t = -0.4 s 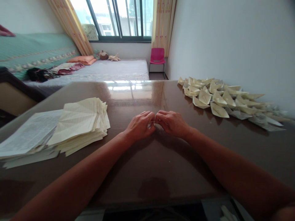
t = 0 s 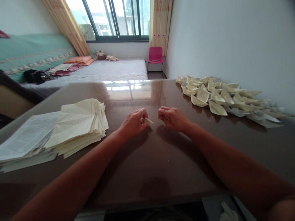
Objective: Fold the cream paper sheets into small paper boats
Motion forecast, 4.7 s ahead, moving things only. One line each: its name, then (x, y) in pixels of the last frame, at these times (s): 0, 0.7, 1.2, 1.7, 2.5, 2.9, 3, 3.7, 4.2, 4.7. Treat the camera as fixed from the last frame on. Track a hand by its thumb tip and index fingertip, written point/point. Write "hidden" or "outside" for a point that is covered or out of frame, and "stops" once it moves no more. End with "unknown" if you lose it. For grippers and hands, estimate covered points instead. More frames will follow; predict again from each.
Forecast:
cream paper boat: (148, 120) (154, 124) (155, 124) (153, 113) (152, 121) (154, 119) stops
left hand: (146, 122)/(148, 120) (152, 125)/(151, 124) (151, 123)/(151, 124) (142, 115)/(140, 114) (144, 120)/(144, 120) (146, 120)/(145, 119) (146, 120)/(145, 119) (153, 123)/(152, 121) (152, 124)/(152, 116) (150, 122)/(148, 124)
right hand: (160, 118)/(159, 120) (157, 124)/(154, 122) (159, 122)/(158, 121) (165, 111)/(167, 110) (157, 126)/(154, 124) (161, 123)/(163, 122) (161, 122)/(164, 120) (156, 122)/(160, 122) (156, 123)/(155, 121) (158, 121)/(158, 121)

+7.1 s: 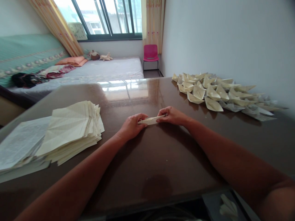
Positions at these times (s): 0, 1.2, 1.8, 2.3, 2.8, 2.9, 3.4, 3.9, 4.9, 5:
cream paper boat: (151, 121) (151, 122) (151, 119) (186, 102) (233, 85) (218, 80) (253, 71) (218, 69) hidden hidden
left hand: (145, 125)/(147, 119) (144, 124)/(147, 126) (146, 122)/(147, 123) (147, 120)/(148, 117) (147, 121)/(150, 121) stops
right hand: (156, 121)/(157, 119) (156, 122)/(155, 123) (154, 123)/(156, 122) (191, 104)/(191, 105) (236, 89)/(236, 91) (220, 84)/(220, 86) (257, 71)/(257, 70) (218, 73)/(219, 73) unknown

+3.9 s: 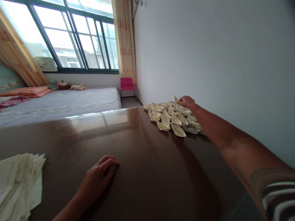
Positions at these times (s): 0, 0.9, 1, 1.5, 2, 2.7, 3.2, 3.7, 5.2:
creased cream paper sheet: (8, 182) (8, 182) (8, 182) (8, 182) outside outside (104, 154) (119, 154) (120, 156)
left hand: (115, 167)/(118, 167) (114, 168)/(118, 169) (114, 168)/(118, 168) (115, 171)/(121, 167) outside outside (95, 188)/(98, 185) (106, 195)/(111, 170) (101, 167)/(106, 162)

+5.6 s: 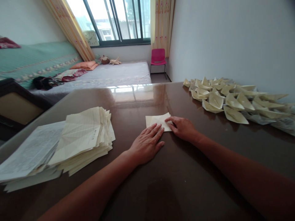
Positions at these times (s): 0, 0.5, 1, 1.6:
left hand: (165, 144)/(165, 129) (166, 146)/(167, 131) (162, 145)/(163, 130) (153, 136)/(154, 126)
right hand: (170, 124)/(166, 121) (172, 132)/(164, 127) (177, 138)/(171, 130) (175, 128)/(173, 127)

